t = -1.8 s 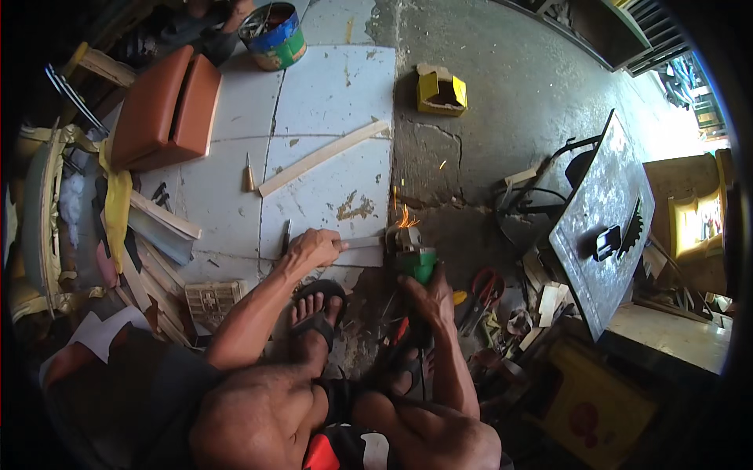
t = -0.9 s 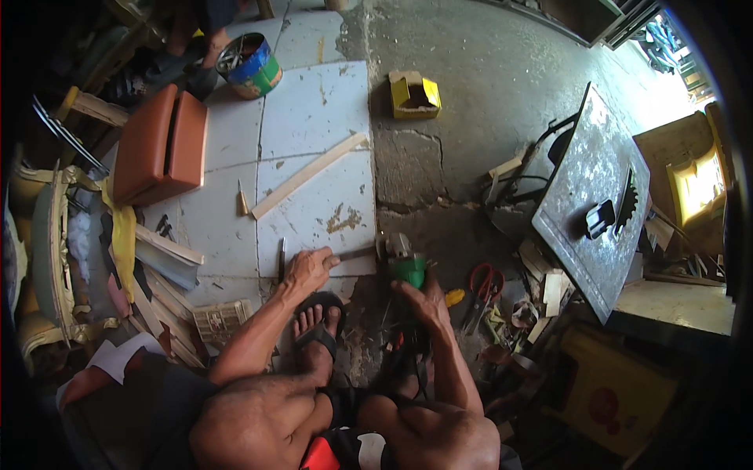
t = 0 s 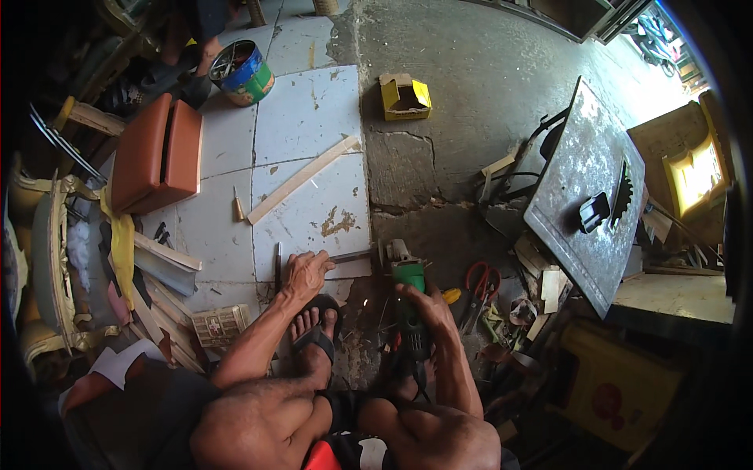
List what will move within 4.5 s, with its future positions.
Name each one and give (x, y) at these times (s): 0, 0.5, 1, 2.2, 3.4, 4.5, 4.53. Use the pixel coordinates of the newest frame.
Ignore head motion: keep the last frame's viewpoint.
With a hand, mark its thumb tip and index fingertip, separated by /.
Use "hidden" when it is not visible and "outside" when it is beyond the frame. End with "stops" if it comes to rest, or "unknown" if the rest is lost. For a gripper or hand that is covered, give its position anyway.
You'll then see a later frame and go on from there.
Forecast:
left hand: (325, 262)/(326, 264) (325, 262)/(328, 263) (325, 260)/(332, 259) (333, 264)/(324, 266) stops
right hand: (402, 286)/(410, 281) (405, 293)/(409, 292) (410, 289)/(416, 295) (397, 285)/(419, 276) (393, 287)/(425, 260) (390, 290)/(421, 266) (389, 289)/(420, 265)

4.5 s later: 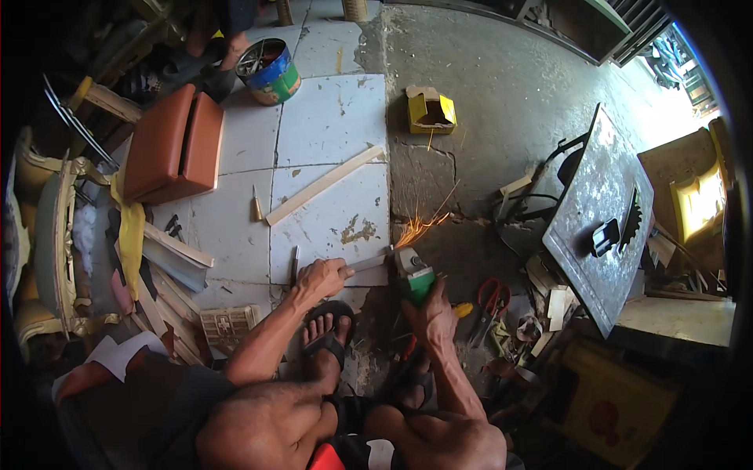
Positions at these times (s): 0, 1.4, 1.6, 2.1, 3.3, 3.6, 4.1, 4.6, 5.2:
green angle grinder: (419, 283) (419, 291) (412, 291) (411, 293) (408, 282) (408, 280) (409, 286) (404, 270) (411, 271)
flat metal bar with T-shaped head: (364, 264) (347, 258) (354, 261) (352, 260) (355, 257) stops
left hand: (350, 266)/(338, 271) (332, 268)/(326, 258) (340, 274)/(333, 266) (340, 275)/(332, 267) (339, 273)/(334, 266) (339, 273)/(335, 267) (339, 272)/(336, 264) stops
right hand: (402, 296)/(433, 274) (404, 305)/(434, 293) (399, 307)/(431, 287) (399, 312)/(431, 286) (397, 305)/(427, 277) (397, 301)/(427, 274) (400, 301)/(427, 271) (396, 292)/(422, 265) (401, 291)/(429, 269)

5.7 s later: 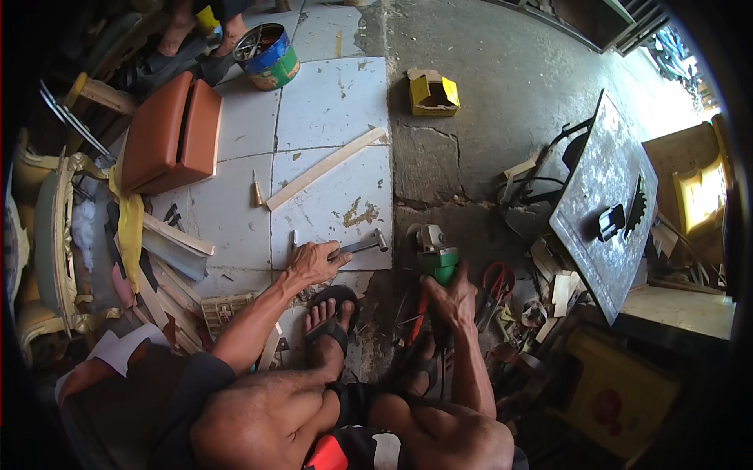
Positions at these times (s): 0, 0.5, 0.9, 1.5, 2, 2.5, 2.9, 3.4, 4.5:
green angle grinder: (438, 264) (417, 256) (408, 260) (398, 257) (403, 257) (403, 257) (407, 257) (408, 253) (414, 237)
flat metal bar with T-shaped head: (356, 247) (355, 229) (346, 231) (340, 231) (340, 229) (339, 230) (341, 230) stops
left hand: (350, 254)/(331, 258) (345, 236)/(325, 243) (334, 238)/(325, 232) (334, 239)/(322, 235) (332, 236)/(317, 227) (331, 236)/(317, 225) (331, 234)/(318, 219) stops
right hand: (424, 278)/(452, 266) (409, 268)/(429, 255) (402, 270)/(416, 258) (390, 271)/(408, 259) (396, 270)/(411, 260) (396, 271)/(414, 262) (402, 270)/(419, 256) (403, 269)/(422, 253) (411, 258)/(430, 234)

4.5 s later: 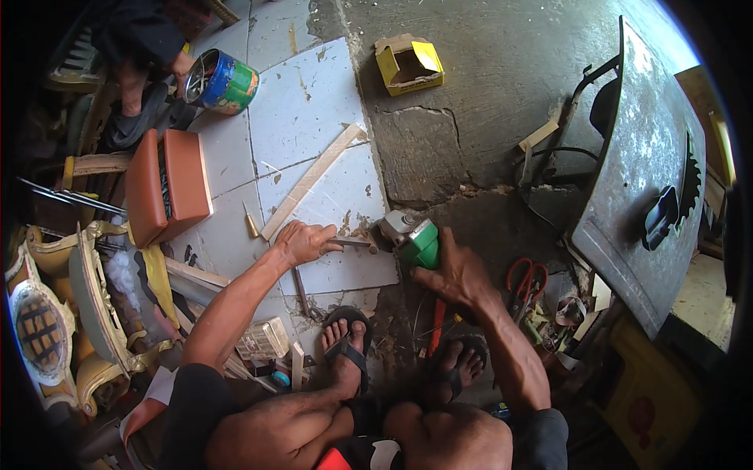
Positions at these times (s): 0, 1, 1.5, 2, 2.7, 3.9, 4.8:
green angle grinder: (419, 244) (415, 255) (412, 256) (410, 254) (407, 257) (421, 277) (421, 280)
left hand: (340, 248)/(324, 236) (340, 255)/(324, 250) (344, 258)/(331, 257) (344, 258)/(333, 258) (352, 262)/(343, 278) (346, 249)/(331, 240) (344, 249)/(330, 240)
right hand: (416, 272)/(440, 235) (403, 275)/(434, 250) (402, 275)/(431, 249) (399, 275)/(428, 252) (393, 278)/(424, 256) (409, 294)/(434, 270) (413, 301)/(436, 275)

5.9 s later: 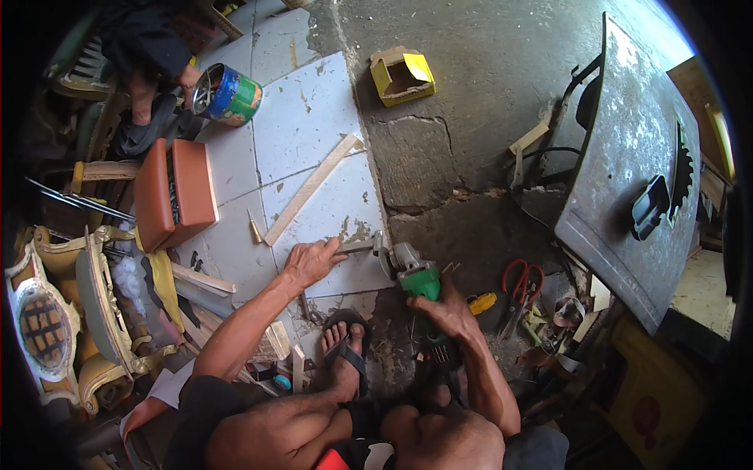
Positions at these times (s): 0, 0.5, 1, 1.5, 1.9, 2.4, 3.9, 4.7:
green angle grinder: (420, 283) (418, 284) (429, 290) (415, 272) (417, 265) (415, 262) (414, 256) (413, 254)
left hand: (345, 258)/(332, 248) (345, 259)/(332, 249) (344, 259)/(333, 251) (344, 260)/(335, 254) (342, 256)/(330, 251) (339, 254)/(326, 248) (342, 260)/(331, 255) (357, 271)/(345, 279)
right hand: (412, 302)/(431, 278) (412, 305)/(434, 280) (419, 308)/(443, 281) (405, 288)/(429, 268) (409, 285)/(431, 261) (408, 285)/(430, 258) (407, 276)/(432, 254) (405, 274)/(430, 249)

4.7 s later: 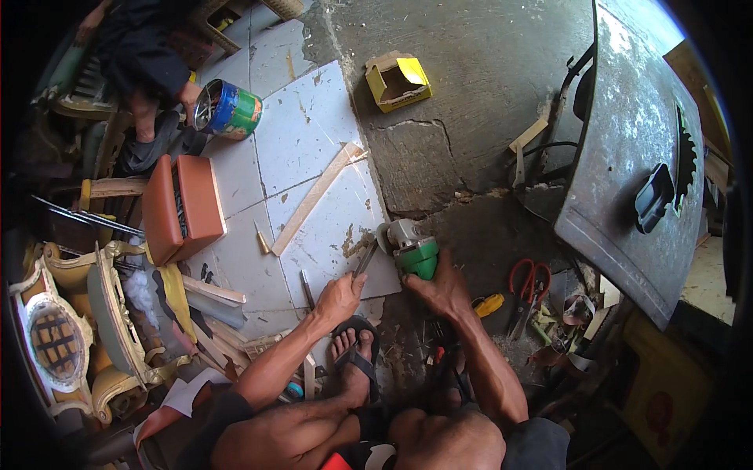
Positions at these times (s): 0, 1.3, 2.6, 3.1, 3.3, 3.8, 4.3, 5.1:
green angle grinder: (418, 257) (435, 264) (424, 288) (423, 288) (419, 287) (417, 286) (419, 283) (414, 277)
flat metal bar with T-shaped head: (366, 258) (335, 262) (350, 258) (346, 252) (346, 256) (354, 267) (361, 268) hidden
left hand: (363, 277)/(352, 285) (323, 274)/(320, 263) (345, 236)/(338, 239) (332, 227)/(328, 235) (337, 232)/(331, 237) (354, 248)/(347, 247) (360, 256)/(352, 254) (368, 272)/(360, 268)
right hand: (410, 278)/(435, 252) (425, 286)/(451, 258) (416, 309)/(442, 271) (417, 308)/(441, 271) (416, 306)/(439, 268) (414, 308)/(437, 265) (416, 305)/(439, 263) (410, 302)/(436, 258)

